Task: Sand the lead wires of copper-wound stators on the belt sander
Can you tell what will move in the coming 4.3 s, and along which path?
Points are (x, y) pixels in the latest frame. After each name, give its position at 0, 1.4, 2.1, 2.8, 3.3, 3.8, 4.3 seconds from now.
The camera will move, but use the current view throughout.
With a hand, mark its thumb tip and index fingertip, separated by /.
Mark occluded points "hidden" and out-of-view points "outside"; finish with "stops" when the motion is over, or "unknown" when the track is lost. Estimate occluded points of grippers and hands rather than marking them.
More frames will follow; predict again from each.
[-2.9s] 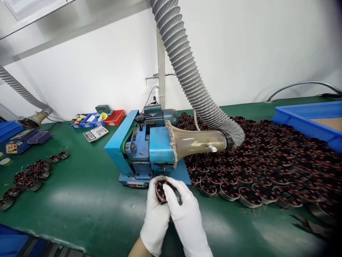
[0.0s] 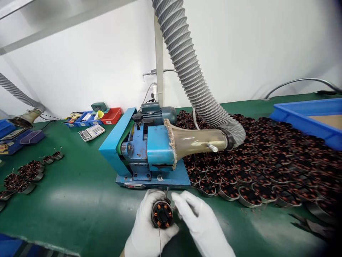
copper-wound stator: (162, 215) (164, 179) (124, 208) hidden hidden hidden hidden
copper-wound stator: (207, 188) (207, 188) (207, 188) (193, 214) (176, 242) (163, 200) (163, 180)
left hand: (174, 225)/(164, 198) (172, 187)/(164, 170) (116, 204)/(133, 200) (123, 206)/(118, 193) (182, 248)/(175, 209) (170, 206)/(161, 184) (170, 182)/(164, 169)
right hand: (175, 197)/(178, 215) (167, 174)/(163, 171) (171, 211)/(166, 209) (193, 217)/(190, 215) (176, 214)/(173, 208) (169, 191)/(167, 182) (166, 173)/(161, 171)

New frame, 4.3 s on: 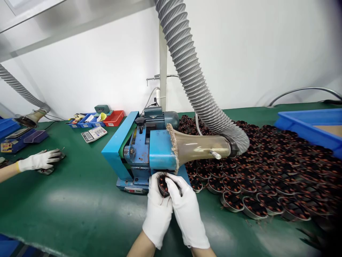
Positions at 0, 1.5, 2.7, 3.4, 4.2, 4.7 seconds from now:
copper-wound stator: (165, 185) (167, 205) (160, 225) (161, 192) (130, 211) (65, 190)
left hand: (172, 187)/(165, 174) (168, 212)/(166, 190) (175, 231)/(163, 204) (169, 196)/(161, 181) (121, 210)/(144, 199) (73, 193)/(58, 194)
right hand: (168, 178)/(163, 175) (168, 204)/(168, 193) (168, 201)/(162, 200) (164, 189)/(160, 182) (165, 223)/(160, 209) (202, 199)/(199, 183)

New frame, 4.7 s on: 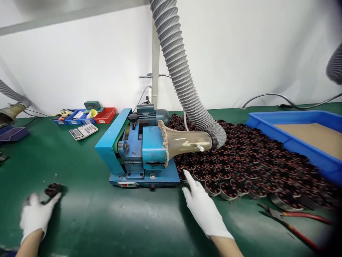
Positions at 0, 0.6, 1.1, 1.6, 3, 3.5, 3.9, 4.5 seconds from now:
copper-wound stator: (184, 176) (168, 213) (166, 222) (161, 216) (153, 205) (157, 207) (161, 220) (158, 199)
left hand: (63, 192)/(46, 195) (149, 241)/(149, 195) (174, 235)/(164, 199) (170, 225)/(160, 198) (154, 218)/(156, 188) (165, 223)/(161, 196) (166, 231)/(157, 195) (161, 206)/(159, 185)
right hand: (189, 187)/(186, 174) (172, 227)/(170, 221) (168, 204)/(160, 195) (181, 180)/(176, 177) (170, 220)/(161, 197) (166, 213)/(164, 212) (177, 200)/(174, 190) (161, 195)/(160, 187)

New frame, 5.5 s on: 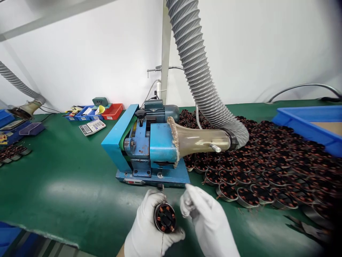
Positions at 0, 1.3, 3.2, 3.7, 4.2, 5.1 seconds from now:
copper-wound stator: (165, 218) (163, 178) hidden (38, 155) stops
copper-wound stator: (228, 192) (228, 192) (204, 209) (186, 237) (174, 209) (170, 201)
left hand: (173, 230)/(167, 204) (172, 179)/(164, 168) (136, 211)/(133, 192) (185, 239)/(178, 202) (177, 212)/(169, 188) (172, 204)/(165, 180)
right hand: (186, 187)/(187, 209) (165, 171)/(162, 168) (205, 219)/(201, 214) (181, 207)/(174, 200) (188, 185)/(184, 179) (168, 192)/(165, 185)

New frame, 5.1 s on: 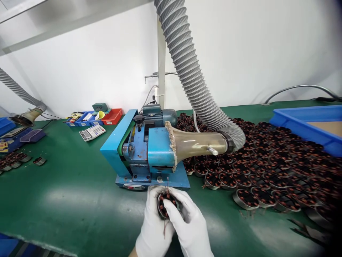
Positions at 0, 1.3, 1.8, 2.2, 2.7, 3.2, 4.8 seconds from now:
copper-wound stator: (167, 205) hidden (162, 189) (161, 181) (163, 183) (168, 239) (143, 203)
right hand: (166, 197)/(164, 189) (191, 192)/(186, 185) (166, 183)/(161, 178) (168, 176)/(161, 174) (168, 174)/(161, 174) (187, 193)/(188, 211) (171, 207)/(169, 191)

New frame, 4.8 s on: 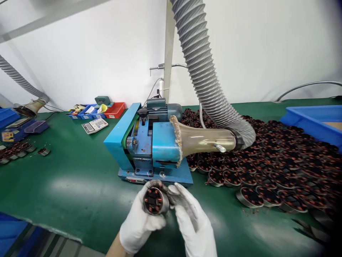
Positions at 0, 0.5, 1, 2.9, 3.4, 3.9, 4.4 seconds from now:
copper-wound stator: (156, 201) (94, 200) hidden (26, 160) (26, 160) (26, 160) hidden
copper-wound stator: (250, 198) (252, 200) (254, 202) (168, 178) (173, 207) (173, 214) (187, 234)
left hand: (160, 208)/(159, 187) (108, 203)/(104, 194) unknown
right hand: (174, 203)/(172, 187) (225, 194)/(221, 183) (243, 203)/(245, 204) (166, 173)/(164, 167) (175, 199)/(171, 191) (181, 227)/(174, 212) (199, 213)/(194, 207)

